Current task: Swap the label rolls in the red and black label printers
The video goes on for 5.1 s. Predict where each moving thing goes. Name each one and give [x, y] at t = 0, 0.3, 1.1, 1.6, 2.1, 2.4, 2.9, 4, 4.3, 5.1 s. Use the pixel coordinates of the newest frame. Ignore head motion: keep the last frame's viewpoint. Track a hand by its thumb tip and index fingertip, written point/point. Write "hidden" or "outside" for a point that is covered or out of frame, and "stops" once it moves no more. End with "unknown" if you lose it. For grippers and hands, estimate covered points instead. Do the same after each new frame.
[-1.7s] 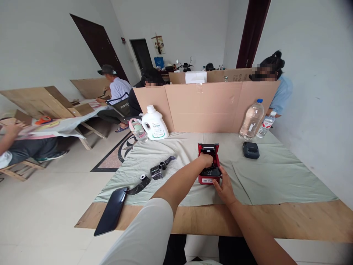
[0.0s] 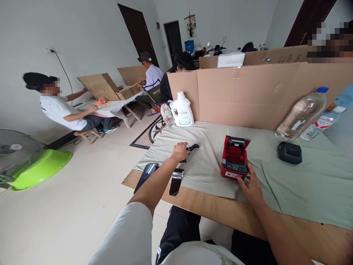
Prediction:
black label roll: [191, 148] [196, 142] [232, 174] [211, 184] [192, 178] [194, 183] stops
black label roll: [181, 156] [181, 156] [181, 156] [179, 158] [213, 152] [237, 155] hidden [241, 165] [234, 163] [235, 165]
left hand: [189, 153]/[187, 147] [194, 150]/[194, 147] [227, 174]/[229, 171] [187, 155]/[184, 149] [219, 152]/[220, 149] [234, 158]/[238, 153] [236, 160]/[234, 158] [234, 161]/[242, 160] [230, 153]/[237, 154] [230, 149]/[235, 148]
right hand: [238, 177]/[249, 164] [241, 177]/[250, 163] [231, 174]/[229, 171] [217, 187]/[209, 181] [200, 183]/[193, 173] [230, 177]/[230, 173] [237, 179]/[236, 176] [245, 177]/[245, 171] [240, 172]/[235, 167] [236, 173]/[231, 171]

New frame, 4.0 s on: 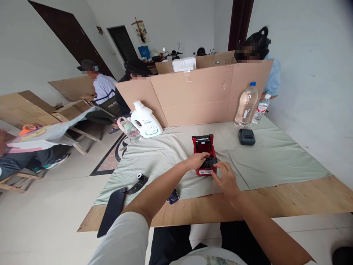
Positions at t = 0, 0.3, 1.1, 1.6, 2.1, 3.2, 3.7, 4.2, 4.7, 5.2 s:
red label printer: [205, 155] [205, 155] [205, 158] [205, 158] [205, 158] [195, 151] [164, 142] stops
black label printer: [247, 137] [247, 137] [247, 137] [247, 137] [247, 137] [247, 137] [247, 137] [247, 137] [246, 135] [219, 148]
left hand: [204, 159]/[211, 155] [199, 152]/[206, 151] [198, 148]/[203, 146] [196, 155]/[204, 154] [201, 173]/[203, 157] [197, 163]/[188, 150] [165, 150]/[162, 142] [168, 156]/[162, 153] [206, 194]/[210, 190] [197, 190]/[197, 191]
right hand: [214, 171]/[213, 165] [209, 167]/[205, 165] [206, 170]/[203, 169] [208, 170]/[205, 169] [213, 169]/[210, 156] [198, 163]/[203, 147] [165, 150]/[168, 137] [218, 141]/[226, 133] [239, 140]/[258, 138] [216, 155]/[228, 149]

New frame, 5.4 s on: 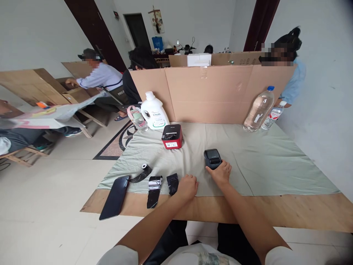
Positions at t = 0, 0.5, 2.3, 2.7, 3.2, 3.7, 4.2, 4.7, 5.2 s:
thin white roll with black label strip: hidden hidden hidden hidden [211, 155] [210, 156] [211, 155] [198, 189] [139, 198]
left hand: [197, 181]/[197, 183] [202, 168]/[205, 161] unknown
right hand: [208, 165]/[221, 159] [208, 171]/[221, 163] [215, 160]/[216, 155] [215, 159]/[217, 154] [216, 147]/[216, 150] [211, 156]/[213, 155] [214, 155]/[215, 153] [199, 188]/[201, 182] [202, 190]/[201, 188]

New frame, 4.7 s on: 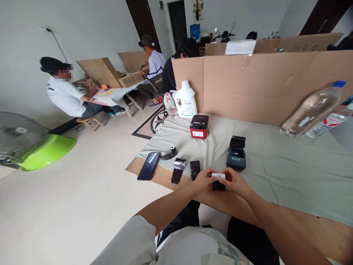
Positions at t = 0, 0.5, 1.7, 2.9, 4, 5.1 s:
black label roll with white core: [171, 153] [171, 153] [207, 153] [238, 156] [235, 156] hidden
thin white roll with black label strip: [218, 180] [165, 172] [162, 168] stops
left hand: [220, 177]/[218, 171] [166, 165]/[166, 163] [211, 153]/[209, 146] [236, 154]/[236, 152] [234, 152]/[236, 149] [230, 150]/[238, 151]
right hand: [220, 179]/[222, 174] [221, 182]/[220, 180] [223, 166]/[222, 160] [239, 164]/[240, 163] [236, 165]/[237, 156] [240, 163]/[239, 160]

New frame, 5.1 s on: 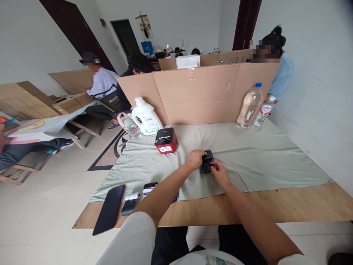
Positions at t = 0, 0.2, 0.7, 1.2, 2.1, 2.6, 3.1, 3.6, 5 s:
red label printer: [165, 141] [165, 141] [165, 141] [165, 141] [165, 141] [165, 141] [166, 141] [173, 139] [208, 160]
black label printer: [206, 162] [207, 162] [207, 161] [206, 161] [249, 140] stops
left hand: [200, 157]/[207, 155] [201, 159]/[208, 157] [202, 163]/[208, 158] [194, 175]/[197, 167] [203, 200]/[212, 190] [171, 149]/[154, 146] [158, 140]/[159, 139] [168, 143]/[167, 139] [200, 162]/[198, 156]
right hand: [211, 166]/[210, 164] [214, 165]/[212, 158] [216, 166]/[209, 158] [204, 169]/[210, 155] [243, 144]/[260, 137] [244, 149]/[265, 144] [186, 147]/[189, 141] [179, 146]/[181, 139] [214, 169]/[210, 164]

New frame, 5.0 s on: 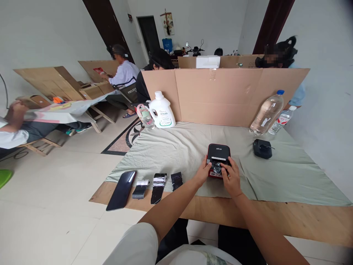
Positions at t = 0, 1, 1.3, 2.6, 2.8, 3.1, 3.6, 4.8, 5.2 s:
black label roll with white streaks: [158, 187] [158, 187] [158, 187] [158, 187] [158, 187] [158, 187] [158, 187] [212, 172] [221, 164]
black label roll: hidden [217, 160] [220, 161] [175, 165] [154, 157] [158, 160] [153, 157] stops
left hand: [211, 161]/[209, 155] [209, 162]/[210, 151] [217, 155]/[221, 154] [176, 161]/[173, 158] [159, 157]/[156, 153] [159, 162]/[154, 155] [161, 171]/[161, 167] [216, 167]/[217, 161] [219, 158]/[223, 153]
right hand: [224, 169]/[221, 165] [224, 167]/[223, 160] [231, 164]/[229, 158] [224, 179]/[223, 173] [220, 182]/[219, 176] [220, 183]/[218, 176] [222, 183]/[220, 176] [214, 181]/[216, 169] [221, 176]/[219, 172]

